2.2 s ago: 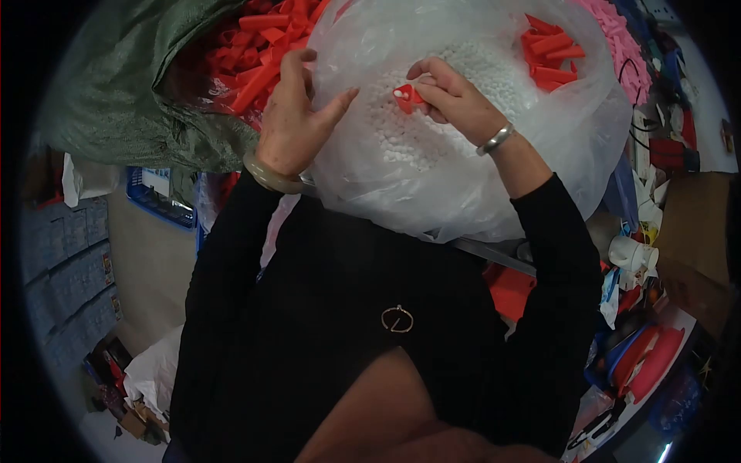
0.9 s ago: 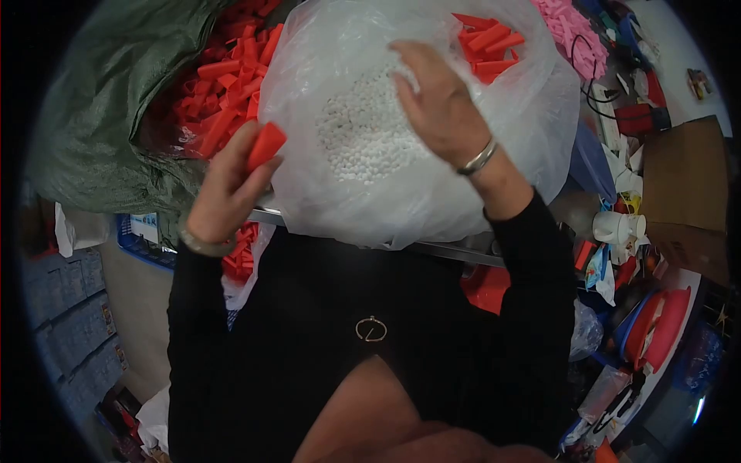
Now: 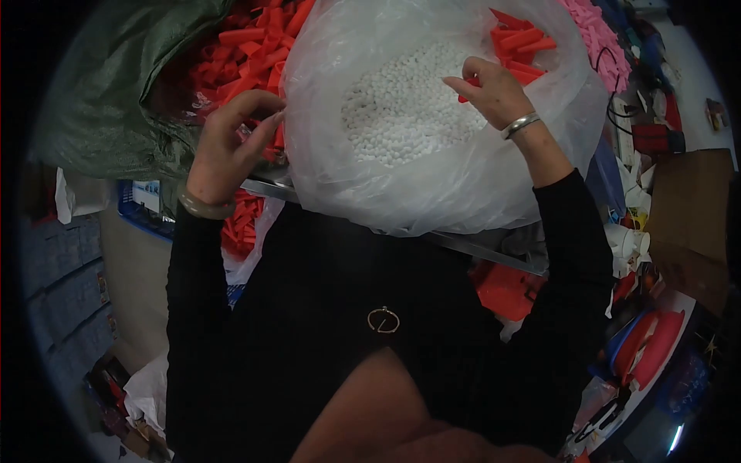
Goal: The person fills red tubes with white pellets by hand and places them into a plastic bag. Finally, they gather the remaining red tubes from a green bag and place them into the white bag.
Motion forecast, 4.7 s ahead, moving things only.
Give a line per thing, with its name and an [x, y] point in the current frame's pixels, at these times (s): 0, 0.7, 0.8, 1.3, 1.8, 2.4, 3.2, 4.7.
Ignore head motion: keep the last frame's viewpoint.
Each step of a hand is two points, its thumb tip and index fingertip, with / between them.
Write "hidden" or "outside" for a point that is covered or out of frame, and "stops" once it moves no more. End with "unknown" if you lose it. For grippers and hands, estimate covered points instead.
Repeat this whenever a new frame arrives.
red plastic tube: [469, 89] [443, 125] [481, 114] [441, 108] [384, 105] [418, 103] [345, 92] hidden
left hand: [277, 119]/[277, 102] [324, 102]/[313, 76] [324, 101]/[313, 77] [314, 98]/[311, 71] [317, 95]/[290, 46] [416, 123]/[411, 115] [351, 112]/[342, 96] [307, 145]/[285, 117]
right hand: [453, 79]/[473, 83] [444, 128]/[448, 123] [448, 126]/[450, 119] [393, 82]/[386, 76] [394, 87]/[386, 88] [446, 92]/[448, 74] [402, 92]/[405, 55] [385, 91]/[380, 106]

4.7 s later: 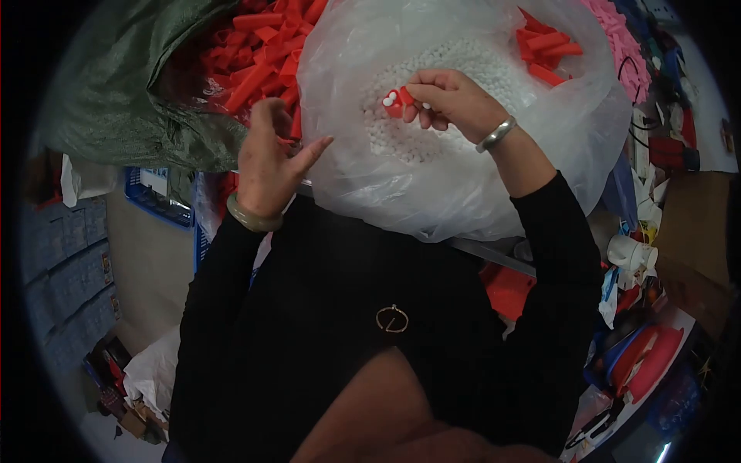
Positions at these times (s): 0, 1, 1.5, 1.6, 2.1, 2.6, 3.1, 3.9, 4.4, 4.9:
red plastic tube: [397, 103] [441, 119] [429, 104] [426, 100] [441, 106] [423, 109] [219, 206] hidden hidden hidden
red plastic tube: hidden hidden hidden hidden hidden hidden hidden hidden [449, 110] [482, 90]
left hand: [325, 140]/[302, 109] [435, 128]/[443, 106] [414, 109]/[424, 91] [412, 108]/[421, 89] [439, 124]/[451, 107] [427, 127]/[430, 113] [210, 202]/[206, 178] [320, 102]/[298, 73] [353, 110]/[335, 84] [383, 71]/[389, 55]
right hand: [410, 88]/[404, 103] [485, 80]/[479, 72] [483, 97]/[477, 89] [485, 98]/[478, 91] [485, 99]/[465, 78] [426, 138]/[447, 78] [549, 69]/[549, 67] [457, 95]/[478, 95] [441, 137]/[446, 125] [484, 80]/[487, 74]

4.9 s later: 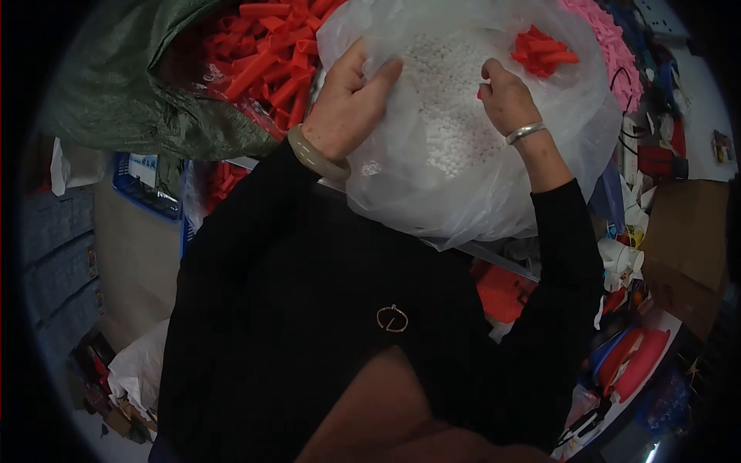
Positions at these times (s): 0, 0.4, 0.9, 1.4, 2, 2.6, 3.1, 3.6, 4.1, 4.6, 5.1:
red plastic tube: [482, 93] [524, 107] [378, 80] [456, 101] [434, 106] [272, 130] hidden hidden hidden hidden hidden
red plastic tube: hidden hidden hidden hidden hidden hidden [504, 53] [397, 85] [442, 89] [458, 109] [425, 112]
white plastic bag of pellets: [472, 122] [465, 119] [464, 115] [465, 106] [465, 106] [465, 106] [465, 106] [470, 91] [468, 117] stops
left hand: [393, 66]/[399, 51] [355, 72]/[360, 61] [355, 77]/[359, 62] [444, 129]/[450, 80] [433, 126]/[440, 114] [281, 145]/[284, 127] [326, 119]/[300, 88] [361, 79]/[346, 58] [379, 89]/[372, 37] [434, 128]/[457, 82] [395, 123]/[415, 81]
right hand: [484, 83]/[487, 77] [487, 99]/[489, 96] [379, 74]/[377, 77] [471, 88]/[457, 82] [456, 121]/[459, 89] [504, 58]/[500, 47] [485, 66]/[482, 62] [395, 85]/[395, 85] [461, 80]/[459, 90] [476, 104]/[468, 112] [430, 104]/[429, 115]

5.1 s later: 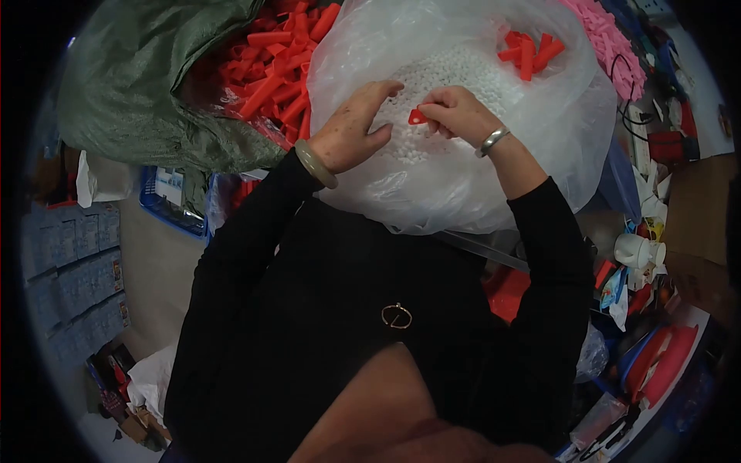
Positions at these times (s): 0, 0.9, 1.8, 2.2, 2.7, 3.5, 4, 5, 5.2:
red plastic tube: [418, 117] [451, 107] [439, 109] [429, 116] [394, 98] hidden hidden hidden hidden
red plastic tube: hidden hidden hidden hidden hidden hidden [460, 108] [406, 116] [395, 119]
white plastic bag of pellets: [461, 116] [461, 116] [461, 116] [461, 116] [461, 116] [461, 116] [461, 116] [453, 125] [453, 129]
left hand: [388, 128]/[401, 88] [405, 149]/[410, 139] [409, 117]/[413, 93] [430, 131]/[431, 122] [395, 110]/[402, 90] [266, 143]/[265, 124] [402, 174]/[403, 147] [419, 201]/[424, 200] [414, 205]/[422, 198]
right hand: [421, 108]/[423, 119] [457, 97]/[460, 108] [453, 102]/[447, 112] [452, 106]/[452, 98] [409, 123]/[415, 74] [508, 44]/[520, 35] [448, 104]/[463, 99] [440, 131]/[436, 135] [397, 117]/[397, 126]

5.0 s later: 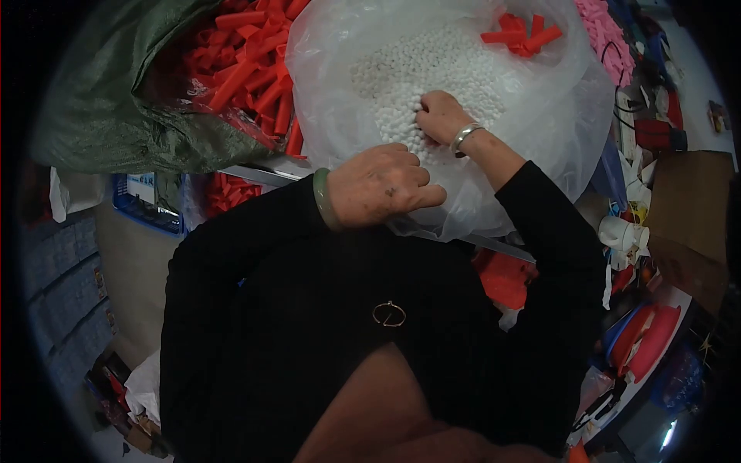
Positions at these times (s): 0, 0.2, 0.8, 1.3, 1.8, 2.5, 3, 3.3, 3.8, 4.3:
red plastic tube: [394, 101] [382, 104] [420, 112] [400, 97] [390, 99] [405, 106] [401, 105] [331, 97] hidden hidden
red plastic tube: [500, 37] [500, 37] [500, 37] [500, 37] [500, 37] [500, 37] [500, 37] [500, 37] [500, 37] [482, 70]
left hand: [413, 197]/[418, 197] [408, 200]/[416, 194] [419, 126]/[422, 100] [406, 114]/[402, 97] [397, 110]/[391, 99] [409, 119]/[407, 105] [405, 117]/[415, 93] [343, 117]/[339, 97] [203, 184]/[197, 164] [344, 145]/[324, 109]
right hand: [428, 116]/[424, 119] [384, 102]/[384, 112] [437, 101]/[433, 110] [438, 93]/[434, 76] [429, 113]/[433, 105] [443, 98]/[439, 82] [408, 135]/[419, 80] [417, 98]/[408, 55] [522, 40]/[521, 35] [465, 90]/[475, 84]

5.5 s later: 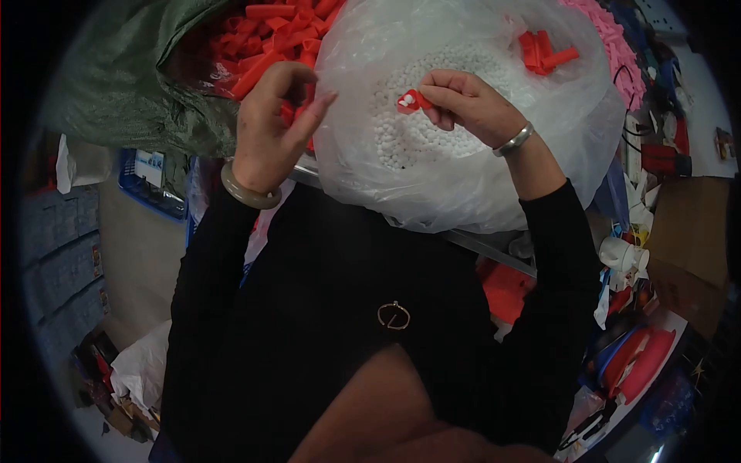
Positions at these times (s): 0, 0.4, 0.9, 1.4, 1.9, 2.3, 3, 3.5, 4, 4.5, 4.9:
red plastic tube: [411, 102] [442, 114] [428, 99] [219, 176] hidden hidden hidden hidden hidden hidden hidden
red plastic tube: hidden hidden hidden hidden hidden hidden [397, 115] [436, 112] [420, 105] [232, 161] hidden
left hand: [330, 98]/[312, 68] [434, 136]/[435, 118] [418, 115]/[419, 103] [212, 179]/[207, 155] [240, 142]/[239, 120] [253, 133]/[255, 113] [315, 116]/[321, 94] [427, 123]/[441, 98] [416, 121]/[423, 105] [235, 171]/[233, 148] [241, 149]/[237, 125]
right hand: [424, 91]/[424, 109] [463, 98]/[454, 102] [427, 116]/[443, 71] [555, 51]/[548, 45] [527, 52]/[525, 46] [492, 62]/[491, 56] [404, 102]/[401, 115] [453, 105]/[451, 108] [432, 132]/[436, 94] [528, 56]/[522, 44] [540, 67]/[542, 67]

